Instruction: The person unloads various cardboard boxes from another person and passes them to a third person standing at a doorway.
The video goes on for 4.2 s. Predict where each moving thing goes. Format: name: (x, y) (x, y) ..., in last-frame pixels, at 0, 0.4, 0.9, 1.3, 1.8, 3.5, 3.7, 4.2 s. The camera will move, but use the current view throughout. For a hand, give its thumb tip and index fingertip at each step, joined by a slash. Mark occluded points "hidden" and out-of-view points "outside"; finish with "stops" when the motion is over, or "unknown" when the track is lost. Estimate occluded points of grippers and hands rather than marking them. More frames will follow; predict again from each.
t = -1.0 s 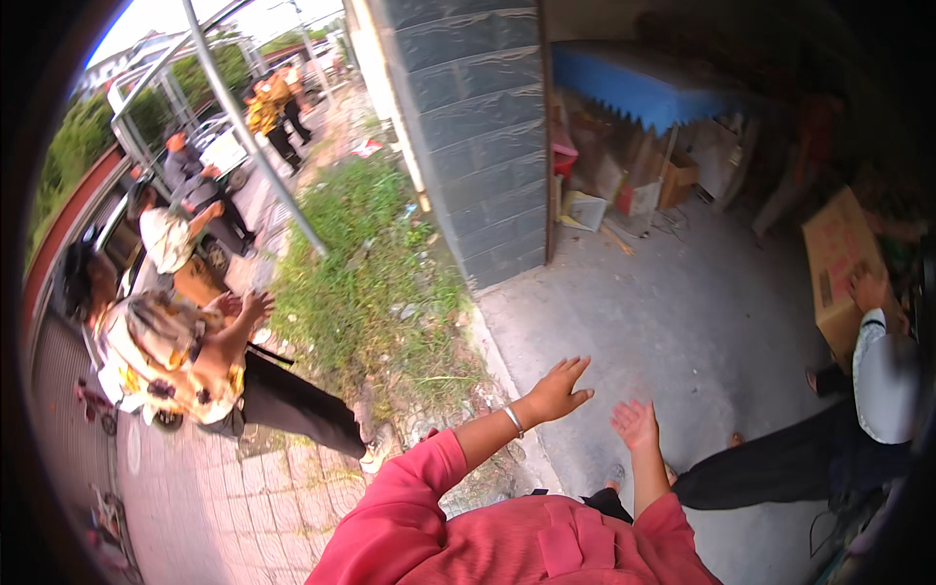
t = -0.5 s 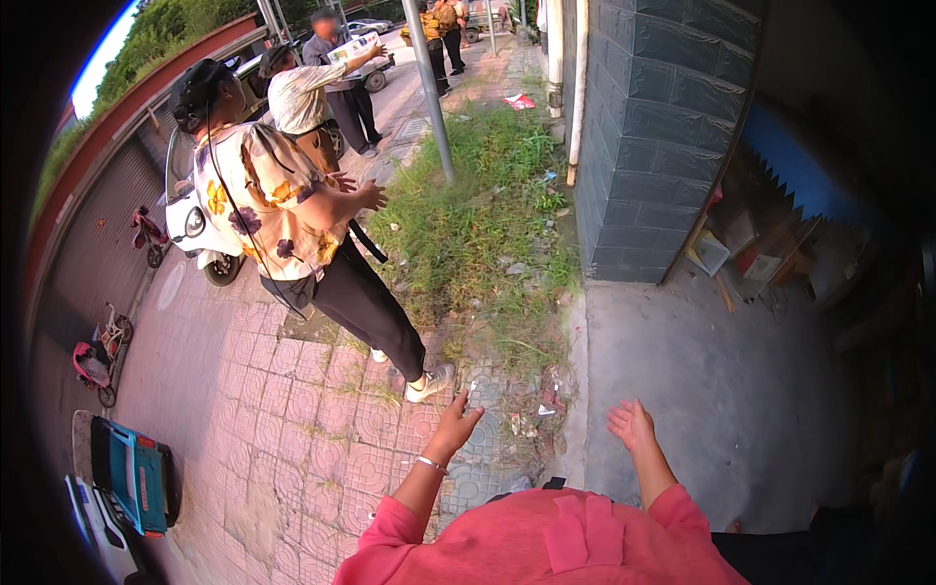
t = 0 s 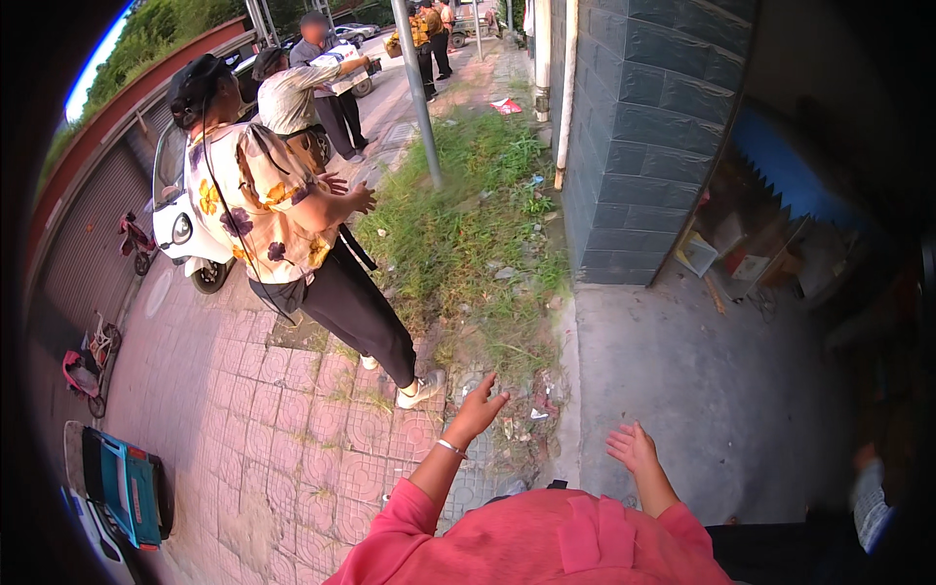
left hand: (507, 395)/(492, 374) (502, 382)/(487, 359) (499, 386)/(486, 364) (501, 385)/(491, 364) (450, 308)/(446, 281) (910, 390)/(913, 363) (806, 381)/(810, 351) (492, 404)/(478, 386)
right hand: (635, 421)/(618, 426) (634, 422)/(618, 427) (634, 431)/(618, 436) (635, 432)/(619, 437) (622, 418)/(605, 423) (828, 468)/(819, 447) (775, 464)/(759, 450) (663, 436)/(643, 439)

